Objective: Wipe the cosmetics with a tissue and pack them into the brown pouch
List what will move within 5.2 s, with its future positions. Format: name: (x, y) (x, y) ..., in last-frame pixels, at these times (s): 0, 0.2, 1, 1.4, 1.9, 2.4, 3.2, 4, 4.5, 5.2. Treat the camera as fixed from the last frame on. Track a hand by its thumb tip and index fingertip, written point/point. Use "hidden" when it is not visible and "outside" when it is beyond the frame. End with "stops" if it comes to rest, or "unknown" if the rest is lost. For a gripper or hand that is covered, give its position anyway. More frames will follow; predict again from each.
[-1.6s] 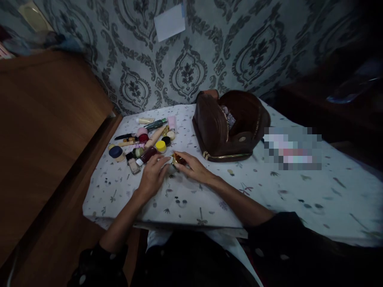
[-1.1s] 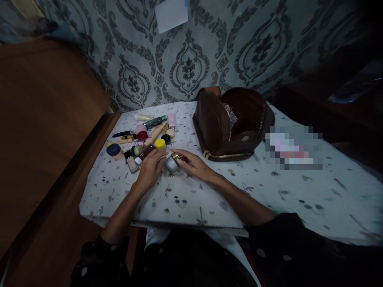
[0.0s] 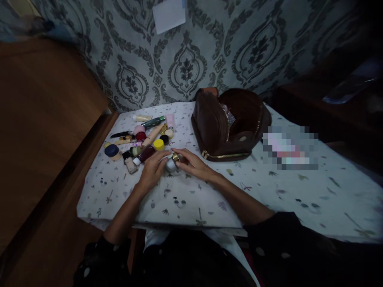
left hand: (168, 158)/(173, 154) (167, 157)/(171, 153) (164, 155)/(169, 153) (164, 155)/(168, 153) (164, 155)/(168, 153) (163, 156)/(168, 153) (163, 155)/(168, 153) (163, 156)/(168, 153) (167, 161)/(170, 154) (172, 169)/(170, 152)
right hand: (176, 163)/(170, 150) (176, 163)/(171, 150) (175, 167)/(170, 151) (174, 166)/(170, 152) (173, 167)/(171, 151) (173, 167)/(171, 154) (172, 170)/(170, 153) (173, 171)/(169, 153) (172, 164)/(170, 156) (173, 166)/(171, 153)

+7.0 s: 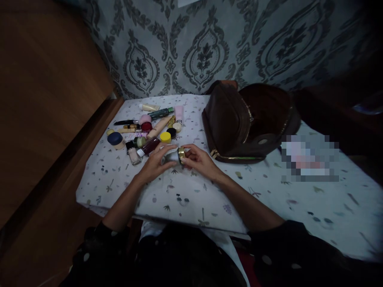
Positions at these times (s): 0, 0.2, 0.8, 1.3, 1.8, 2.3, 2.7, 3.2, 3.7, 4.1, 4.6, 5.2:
frosted glass jar with gold lid: (175, 157) (176, 159) (175, 157) (176, 158) (176, 158) (176, 156) (176, 159) (177, 157) (180, 156) (210, 129) (276, 100) (243, 117)
white tissue: (167, 154) (168, 154) (167, 156) (168, 154) (170, 154) (168, 154) (169, 154) (168, 154) (172, 156) (164, 157) (175, 162) (185, 165)
left hand: (177, 164)/(178, 147) (180, 170)/(178, 147) (177, 164)/(178, 148) (179, 170)/(178, 147) (178, 167)/(179, 148) (178, 168)/(176, 146) (179, 169)/(178, 147) (177, 164)/(177, 146) (174, 163)/(183, 156) (168, 158)/(173, 152) (178, 164)/(181, 159) (180, 169)/(185, 163)
right hand: (180, 159)/(179, 149) (180, 156)/(179, 153) (179, 158)/(179, 149) (180, 159)/(179, 150) (181, 152)/(180, 154) (181, 159)/(179, 146) (181, 151)/(183, 156) (180, 158)/(178, 149) (180, 147)/(181, 153) (222, 122)/(214, 122) (278, 105)/(278, 90) (244, 135)/(234, 120)

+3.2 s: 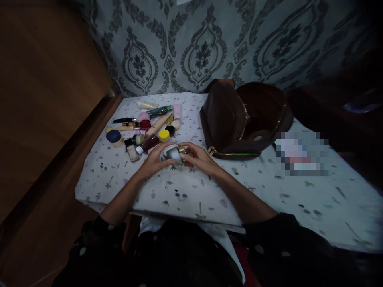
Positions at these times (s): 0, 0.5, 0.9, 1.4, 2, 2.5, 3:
frosted glass jar with gold lid: (175, 154) (179, 152) (208, 126) (271, 98) (240, 115) (248, 118) (260, 122)
white tissue: (167, 151) (171, 152) (163, 153) (173, 159) (183, 162) stops
left hand: (176, 160)/(176, 143) (173, 159)/(182, 153) (167, 154)/(172, 149) (176, 161)/(180, 155) (178, 166)/(183, 160) stops
right hand: (179, 155)/(177, 146) (179, 144)/(180, 149) (219, 118)/(211, 119) (273, 102)/(273, 87) (241, 132)/(232, 118) (239, 133)/(234, 116) (267, 137)/(264, 140)

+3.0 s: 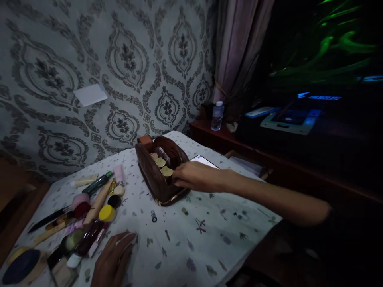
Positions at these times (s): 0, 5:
white tissue: (133, 239) (110, 246)
left hand: (129, 249)/(134, 235) (114, 249)/(124, 234)
right hand: (175, 182)/(177, 182) (143, 134)/(141, 143)

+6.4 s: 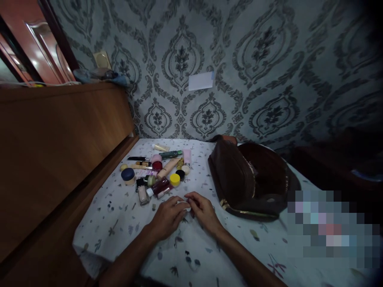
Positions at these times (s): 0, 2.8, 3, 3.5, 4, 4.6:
white tissue: (186, 205) hidden hidden (170, 208) (188, 213) (167, 204)
pink tube with purple print: (150, 172) hidden (173, 191) (189, 213) (194, 214) (185, 212)
right hand: (188, 199)/(184, 199) (190, 204)/(183, 199) (195, 196)/(189, 194) (191, 220)/(191, 209) (191, 221)/(191, 211) (191, 220)/(190, 212)

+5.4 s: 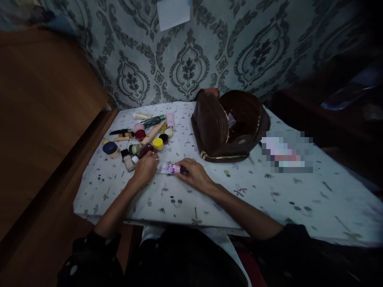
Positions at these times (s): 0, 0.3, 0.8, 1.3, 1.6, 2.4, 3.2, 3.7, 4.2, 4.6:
white tissue: (157, 162) (169, 169) (155, 167) (169, 169) (177, 170) (172, 174) (159, 179) (168, 176) (172, 177) (169, 169)
pink tube with purple print: (171, 169) (176, 169) (172, 168) (177, 170) (182, 170) (174, 163) (176, 171) (179, 171) (177, 171) (175, 178)
left hand: (157, 160)/(159, 161) (168, 167)/(171, 164) (156, 170)/(158, 166) (168, 168)/(171, 164) (177, 169)/(182, 166) (177, 170)/(176, 159) (165, 162)/(165, 154) (175, 182)/(166, 152) (170, 177)/(171, 164) (169, 168)/(169, 173)
right hand: (176, 173)/(174, 167) (178, 173)/(175, 167) (176, 172)/(176, 168) (178, 176)/(178, 167) (179, 175)/(179, 169) (179, 172)/(171, 159) (174, 181)/(169, 169) (176, 181)/(171, 171) (175, 184)/(169, 172) (174, 182)/(172, 179)

